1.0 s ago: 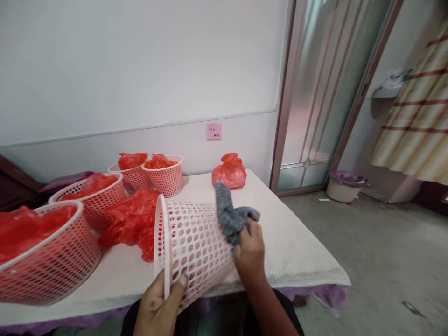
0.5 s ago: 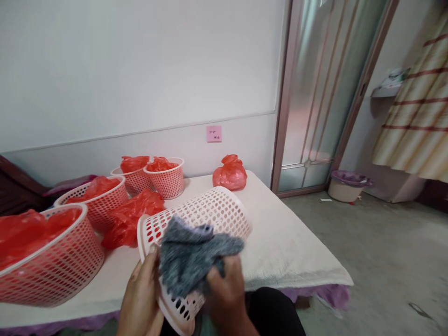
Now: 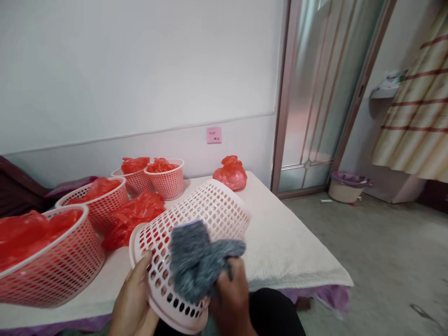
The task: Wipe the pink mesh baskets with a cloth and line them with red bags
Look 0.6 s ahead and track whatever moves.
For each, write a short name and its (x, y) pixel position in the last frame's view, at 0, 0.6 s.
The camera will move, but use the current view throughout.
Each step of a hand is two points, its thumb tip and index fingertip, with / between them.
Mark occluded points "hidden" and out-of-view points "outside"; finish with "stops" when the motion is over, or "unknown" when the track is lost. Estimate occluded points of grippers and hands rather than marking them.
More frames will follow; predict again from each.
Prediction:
gray cloth: (199, 259) (220, 266)
right hand: (215, 280)/(208, 272) (216, 289)/(220, 268)

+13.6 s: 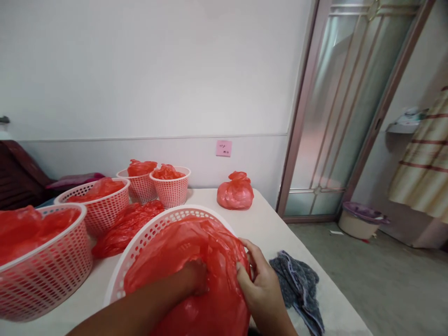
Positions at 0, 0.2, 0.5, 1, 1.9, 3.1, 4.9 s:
pink mesh basket: (176, 275) (182, 273) (182, 284) (183, 279) (179, 285) (186, 271) (186, 263)
red plastic bag: (190, 275) (190, 275) (190, 278) (190, 269) (190, 271) (200, 256) (196, 246)
right hand: (239, 264)/(237, 242) (239, 255)/(237, 236) (236, 248)/(235, 231) (236, 240)/(232, 226) (231, 234)/(231, 228) (226, 209)/(230, 216) (227, 220)/(228, 218)

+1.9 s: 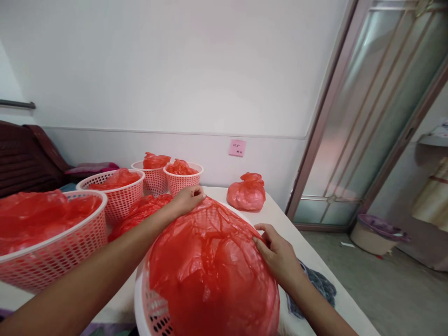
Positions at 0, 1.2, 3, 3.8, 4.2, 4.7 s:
pink mesh basket: (204, 285) (209, 272) (208, 262) stops
red plastic bag: (212, 271) (219, 255) (214, 245) (212, 243) (209, 239) (208, 245)
right hand: (255, 237)/(253, 230) (247, 211)/(251, 219) (247, 221)/(246, 220) (247, 219)/(246, 220) (262, 249)/(260, 236) (260, 275)/(253, 276)

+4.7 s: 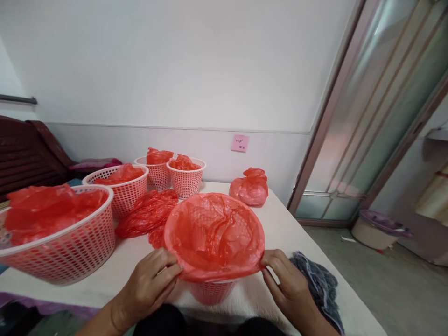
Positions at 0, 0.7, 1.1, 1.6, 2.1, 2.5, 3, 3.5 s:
pink mesh basket: (213, 257) (212, 254) (216, 258) (218, 258) (213, 259) (214, 262) (216, 265) (219, 272)
red plastic bag: (214, 237) (214, 239) (219, 234) (221, 247) (215, 244) (208, 235) (215, 261) (219, 268)
left hand: (172, 272)/(182, 269) (167, 217)/(171, 226) (174, 224)/(179, 228) (164, 227)/(168, 233) (164, 230)/(164, 242) unknown
right hand: (266, 266)/(259, 266) (267, 240)/(267, 231) (261, 229)/(259, 218) (261, 232)/(258, 223) (258, 229)/(257, 230) (263, 249)/(258, 253) (282, 269)/(271, 262) (303, 289)/(291, 275)

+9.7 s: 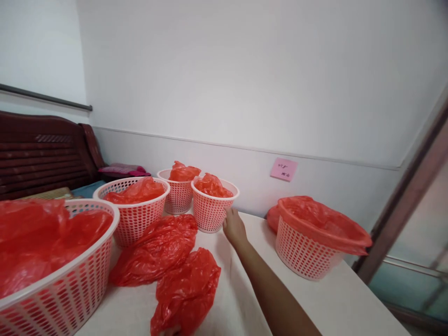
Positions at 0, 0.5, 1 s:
pink mesh basket with red bag: (213, 203) (218, 204) (238, 245)
right hand: (228, 220)/(223, 210) (230, 217)/(230, 217) (272, 260)/(270, 262)

